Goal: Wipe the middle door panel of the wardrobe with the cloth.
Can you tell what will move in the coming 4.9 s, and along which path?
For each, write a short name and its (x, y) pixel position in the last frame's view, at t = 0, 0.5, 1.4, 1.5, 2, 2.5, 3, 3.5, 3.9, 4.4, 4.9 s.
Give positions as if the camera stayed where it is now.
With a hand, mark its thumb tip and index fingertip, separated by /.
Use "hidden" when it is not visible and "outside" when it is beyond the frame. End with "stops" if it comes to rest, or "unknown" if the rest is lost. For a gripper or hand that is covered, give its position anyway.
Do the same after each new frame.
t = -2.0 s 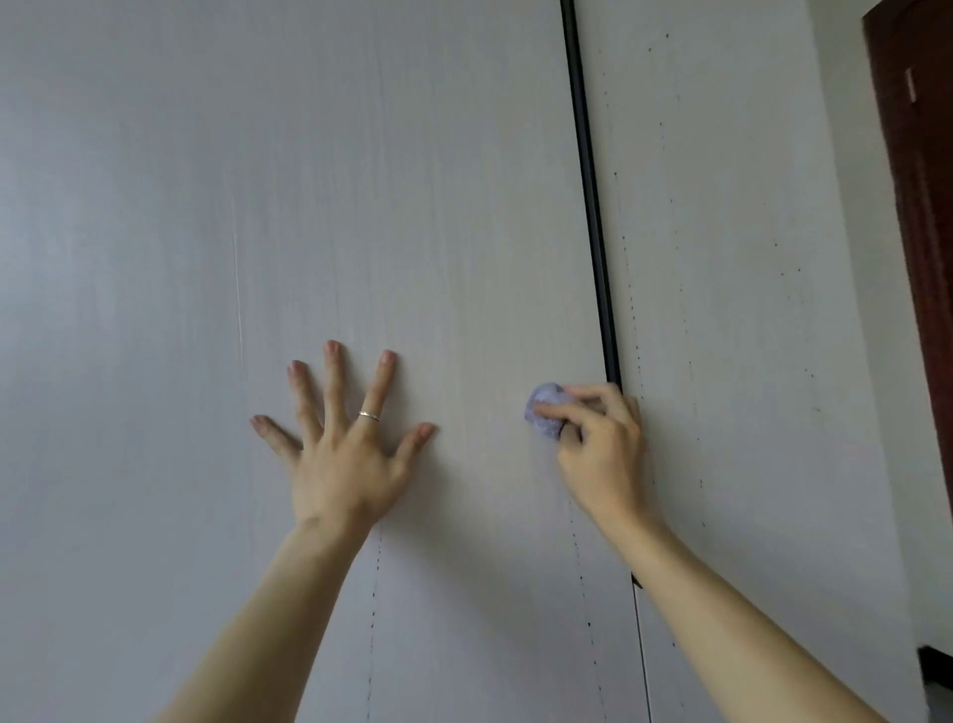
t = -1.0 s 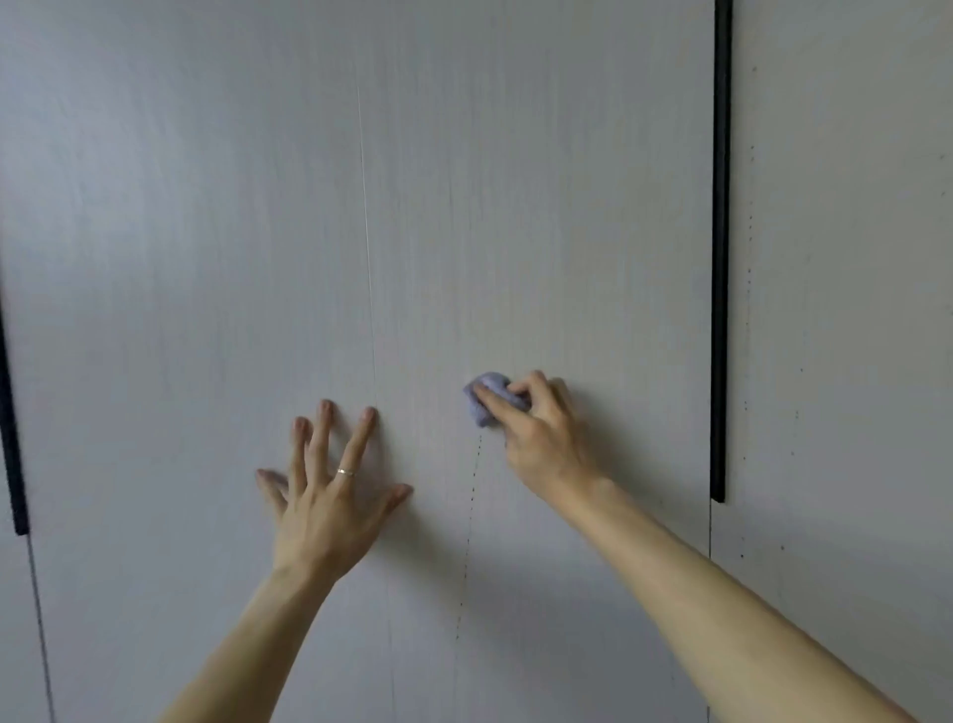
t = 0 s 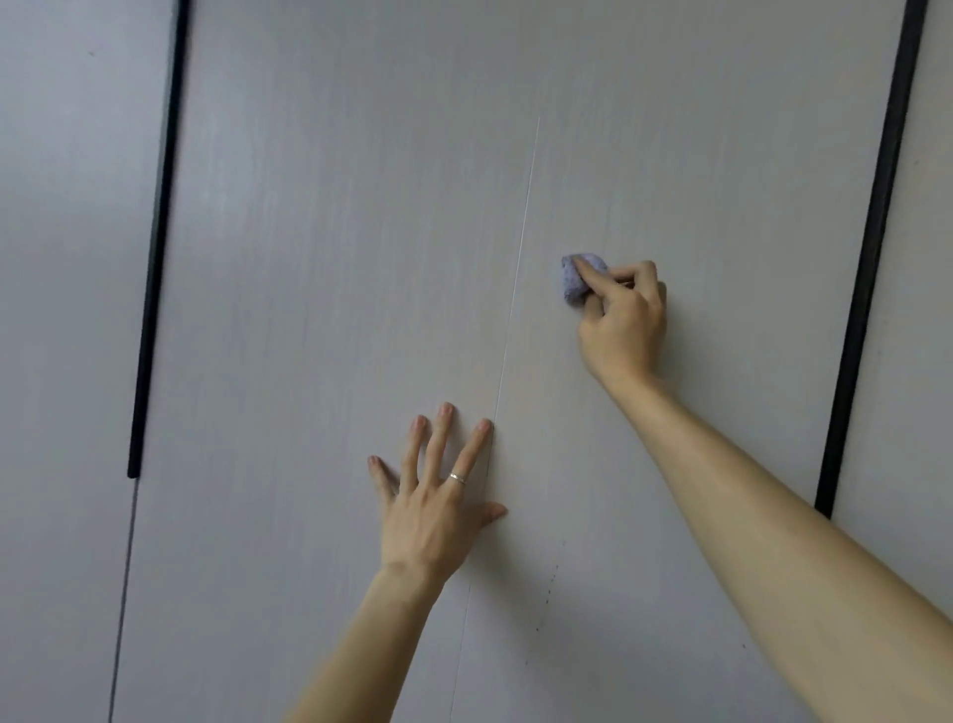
purple cloth: (584, 279) (510, 228) (556, 506) (543, 561) (614, 469) (621, 495) (581, 593) (711, 482) (745, 645) (757, 528) (698, 712)
left hand: (504, 500)/(476, 415) (472, 551)/(443, 437) (485, 537)/(480, 450) (504, 550)/(501, 468) (508, 561)/(499, 484) (507, 563)/(502, 483) (511, 558)/(496, 485) (517, 558)/(495, 483) (645, 576)/(645, 510) (654, 572)/(649, 506) (651, 567)/(646, 504)
right hand: (597, 296)/(572, 264) (511, 229)/(496, 211) (570, 509)/(541, 493) (544, 565)/(517, 552) (632, 484)/(603, 458) (625, 504)/(601, 483) (584, 600)/(565, 593) (723, 486)/(699, 479) (754, 670)/(725, 649) (773, 551)/(742, 521) outside/(683, 702)

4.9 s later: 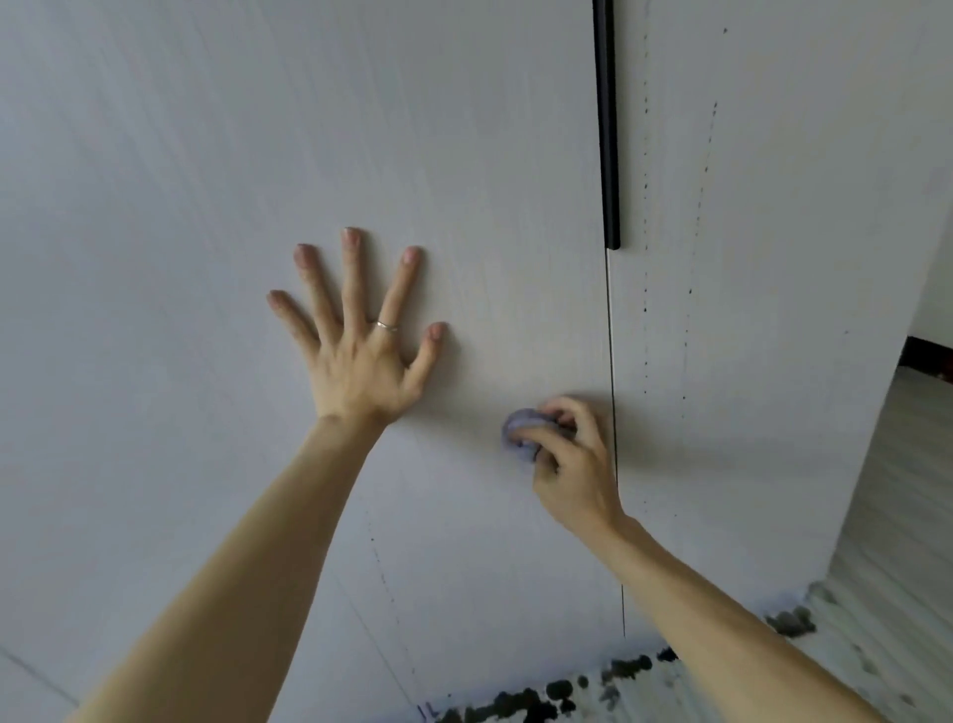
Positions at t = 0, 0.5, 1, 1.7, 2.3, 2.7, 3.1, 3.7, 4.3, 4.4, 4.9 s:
purple cloth: (533, 434) (392, 449) (307, 371) (347, 479) (373, 590) (375, 558) (379, 604) (399, 668) (398, 676) (408, 679) (481, 485)
left hand: (436, 318)/(403, 246) (291, 506)/(273, 459) (291, 521)/(269, 481) (322, 604)/(288, 547) (346, 606)/(293, 553) (341, 614)/(303, 566) (334, 658)/(318, 602) (349, 658)/(322, 603) (349, 662)/(321, 605) (349, 667)/(320, 607) (411, 576)/(398, 527)
right hand: (552, 446)/(514, 432) (412, 456)/(379, 435) (327, 377)/(282, 361) (370, 486)/(331, 478) (386, 591)/(348, 602) (390, 569)/(369, 560) (395, 608)/(367, 605) (408, 681)/(386, 671) (402, 679)/(388, 673) (418, 696)/(394, 685) (496, 488)/(469, 476)

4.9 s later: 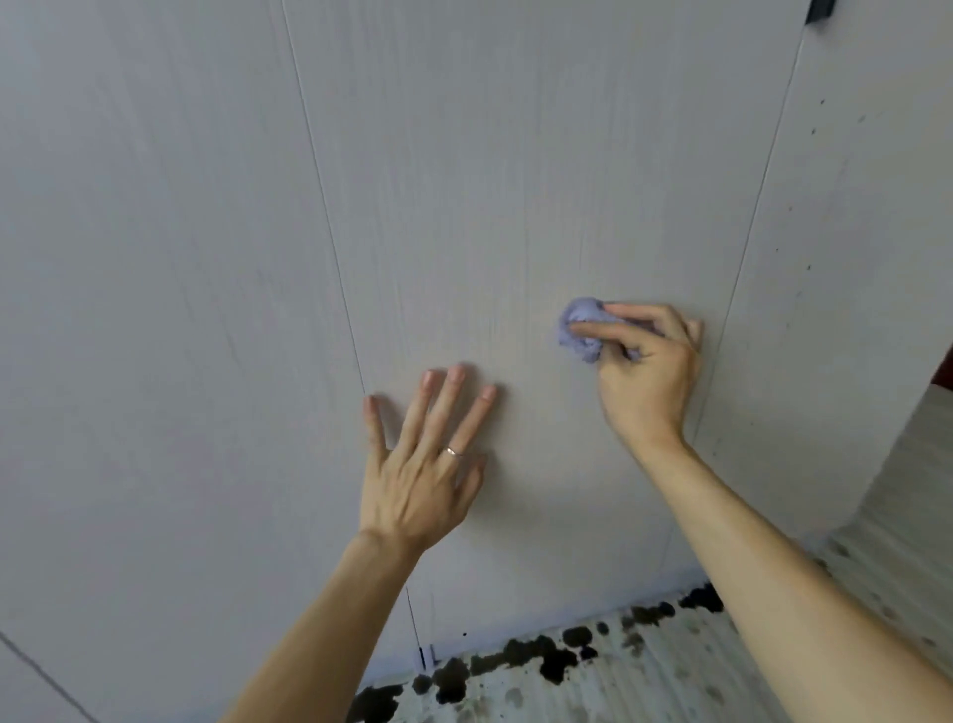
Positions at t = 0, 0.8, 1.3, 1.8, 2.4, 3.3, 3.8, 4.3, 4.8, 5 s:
purple cloth: (593, 329) (684, 379) (687, 349) (659, 497) (626, 509) (662, 554) (564, 604) (583, 603) (508, 626) (484, 620)
left hand: (475, 453)/(474, 383) (553, 463)/(505, 380) (566, 474)/(592, 383) (576, 475)/(590, 385) (580, 472)/(587, 387) (584, 475)/(585, 385) (564, 475)/(590, 404) (378, 573)/(414, 508) (368, 578)/(410, 513) (369, 577)/(408, 513)
right hand: (606, 338)/(583, 313) (687, 400)/(670, 380) (700, 371)/(672, 350) (651, 515)/(650, 502) (626, 526)/(616, 513) (653, 574)/(656, 550) (558, 608)/(561, 593) (578, 612)/(578, 593) (506, 631)/(509, 622) (479, 624)/(481, 609)

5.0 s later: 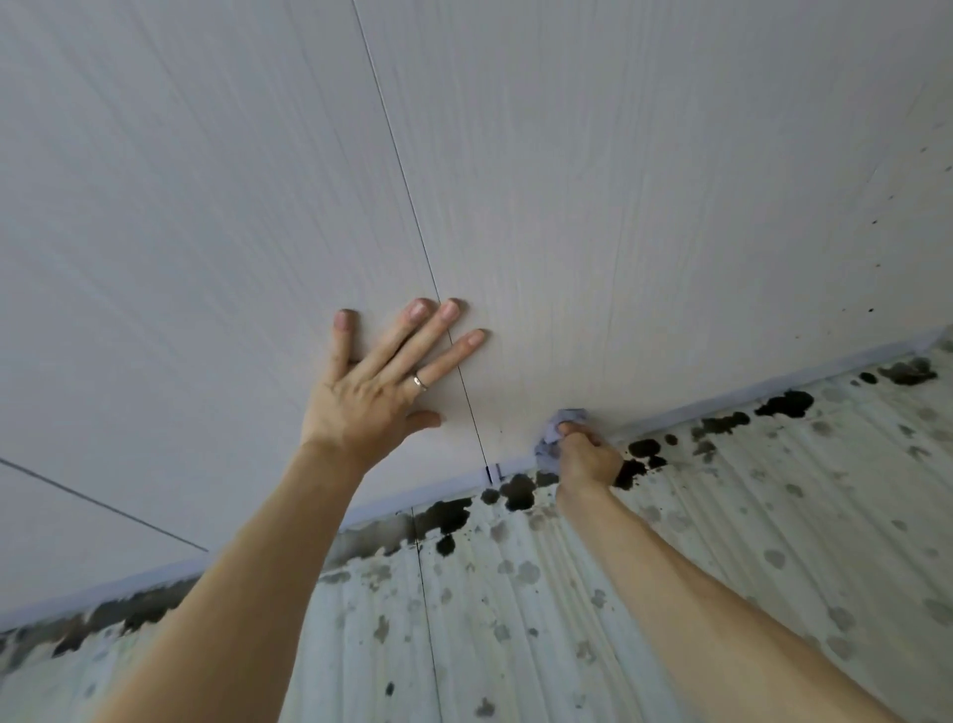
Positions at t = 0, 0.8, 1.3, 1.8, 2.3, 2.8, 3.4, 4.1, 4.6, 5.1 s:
purple cloth: (557, 441) (523, 481) (512, 484) (560, 472) (510, 481) (510, 475) (506, 474) (550, 461) (687, 420) (757, 372)
left hand: (428, 406)/(468, 329) (430, 405)/(469, 330) (430, 406)/(468, 332) (444, 418)/(487, 320) (447, 429)/(486, 324) (445, 430)/(485, 325) (446, 429)/(486, 326) (435, 412)/(490, 326) (509, 412)/(603, 331) (502, 393)/(601, 321)
right hand: (550, 445)/(554, 430) (525, 478)/(515, 482) (512, 480)/(501, 487) (564, 464)/(554, 464) (510, 498)/(500, 499) (513, 485)/(507, 486) (501, 485)/(502, 483) (546, 469)/(544, 469) (682, 428)/(675, 421) (765, 371)/(792, 357)

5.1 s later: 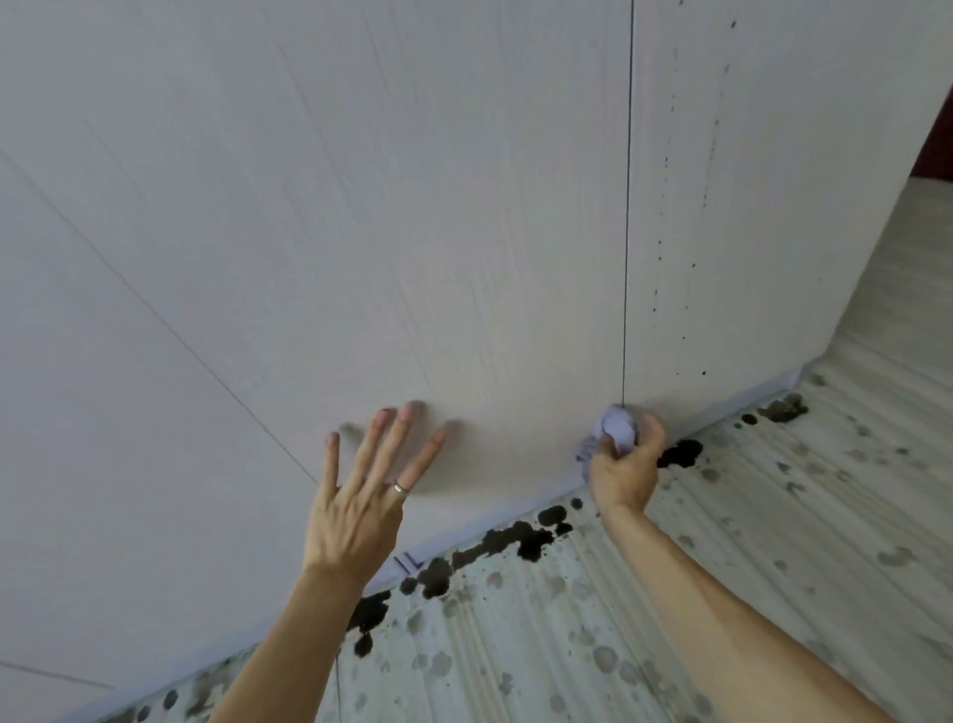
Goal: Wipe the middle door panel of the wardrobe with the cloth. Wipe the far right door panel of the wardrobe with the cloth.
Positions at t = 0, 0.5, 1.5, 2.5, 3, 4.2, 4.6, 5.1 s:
purple cloth: (608, 438) (410, 524) (523, 409) hidden hidden hidden hidden hidden
left hand: (361, 496)/(428, 424) (244, 530)/(286, 435) (340, 379)/(356, 301) unknown
right hand: (612, 437)/(635, 421) (407, 537)/(402, 527) (523, 423)/(504, 406) unknown

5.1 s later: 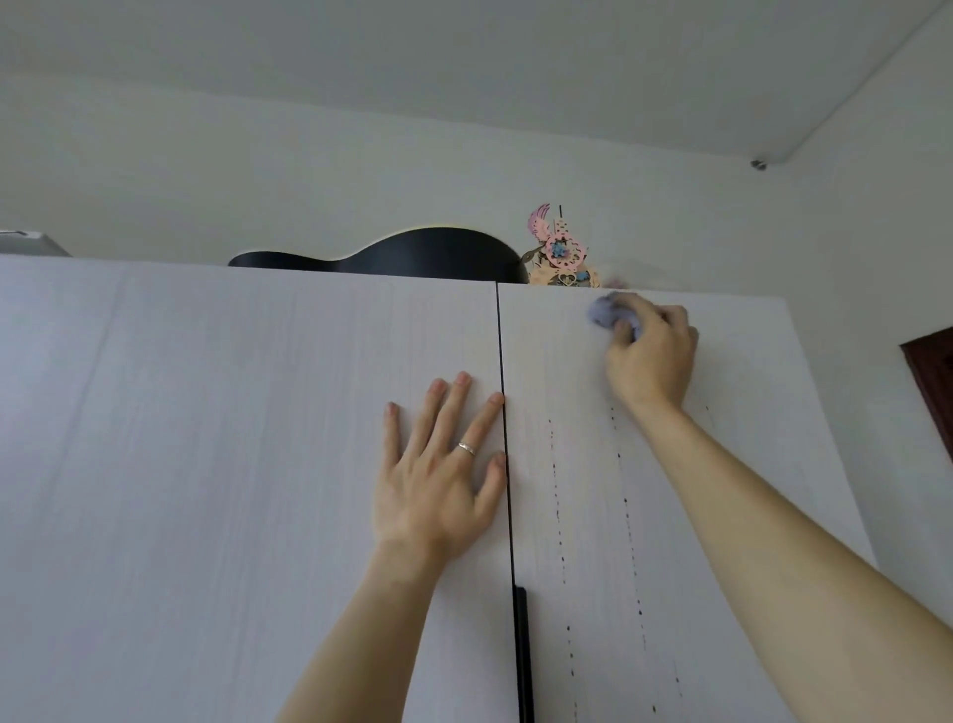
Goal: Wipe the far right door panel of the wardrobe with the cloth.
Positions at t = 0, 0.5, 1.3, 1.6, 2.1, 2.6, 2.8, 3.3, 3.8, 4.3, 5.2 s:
purple cloth: (614, 315) (645, 345) (720, 335) (660, 406) (718, 384) (628, 371) (624, 384) (607, 461) (561, 356) (591, 534) (674, 409)
left hand: (493, 454)/(488, 393) (495, 454)/(488, 395) (503, 437)/(492, 385) (504, 440)/(491, 388) (513, 437)/(495, 386) (509, 438)/(495, 385) (508, 440)/(496, 386) (523, 517)/(494, 445) (525, 593)/(493, 514) (525, 606)/(493, 525) (567, 546)/(544, 479)
right hand: (630, 329)/(617, 300) (670, 371)/(643, 339) (743, 364)/(729, 308) (657, 443)/(634, 405) (717, 409)/(694, 380) (619, 403)/(597, 372) (631, 409)/(602, 374) (609, 501)/(581, 459) (546, 378)/(539, 338) (601, 578)/(568, 523) (670, 436)/(653, 393)

